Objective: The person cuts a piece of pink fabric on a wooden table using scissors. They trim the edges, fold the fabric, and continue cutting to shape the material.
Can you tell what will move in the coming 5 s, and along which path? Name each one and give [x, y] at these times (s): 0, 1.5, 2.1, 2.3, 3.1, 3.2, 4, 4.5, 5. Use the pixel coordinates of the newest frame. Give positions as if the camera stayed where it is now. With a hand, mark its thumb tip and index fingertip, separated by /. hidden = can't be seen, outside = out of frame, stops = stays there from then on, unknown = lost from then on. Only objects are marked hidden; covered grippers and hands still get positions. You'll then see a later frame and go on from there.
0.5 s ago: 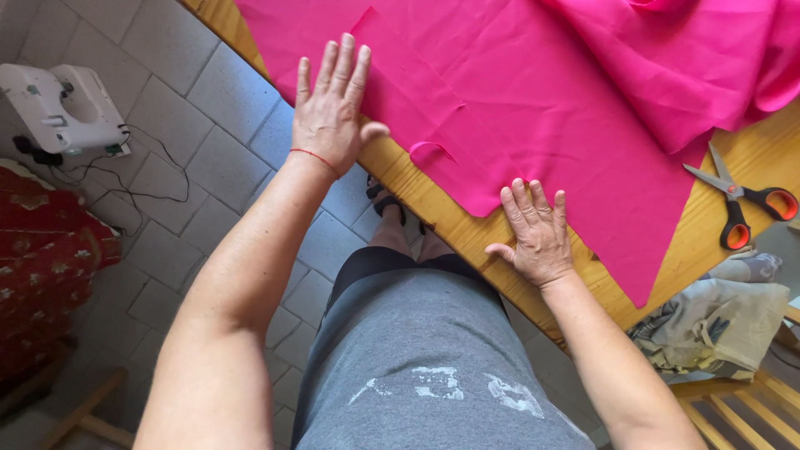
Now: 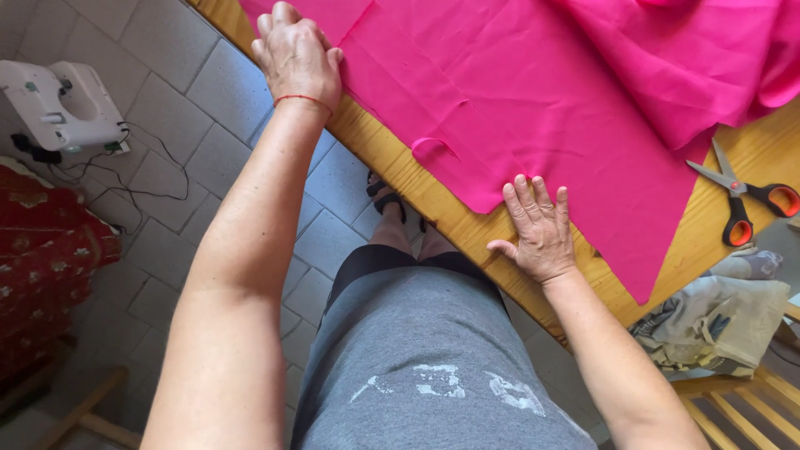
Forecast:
left hand: [341, 53]/[325, 53] [333, 40]/[321, 47] [329, 47]/[323, 49] [331, 48]/[321, 52] [446, 178]/[458, 113] [450, 249]/[499, 172] [495, 187]/[503, 155] [496, 175]/[470, 132] [509, 162]/[481, 127]
right hand: [486, 246]/[507, 188] [486, 245]/[507, 188] [486, 244]/[507, 187] [485, 244]/[507, 187] [484, 244]/[505, 187] [484, 248]/[505, 186] [489, 242]/[507, 184] [514, 230]/[525, 176] [528, 234]/[535, 173]

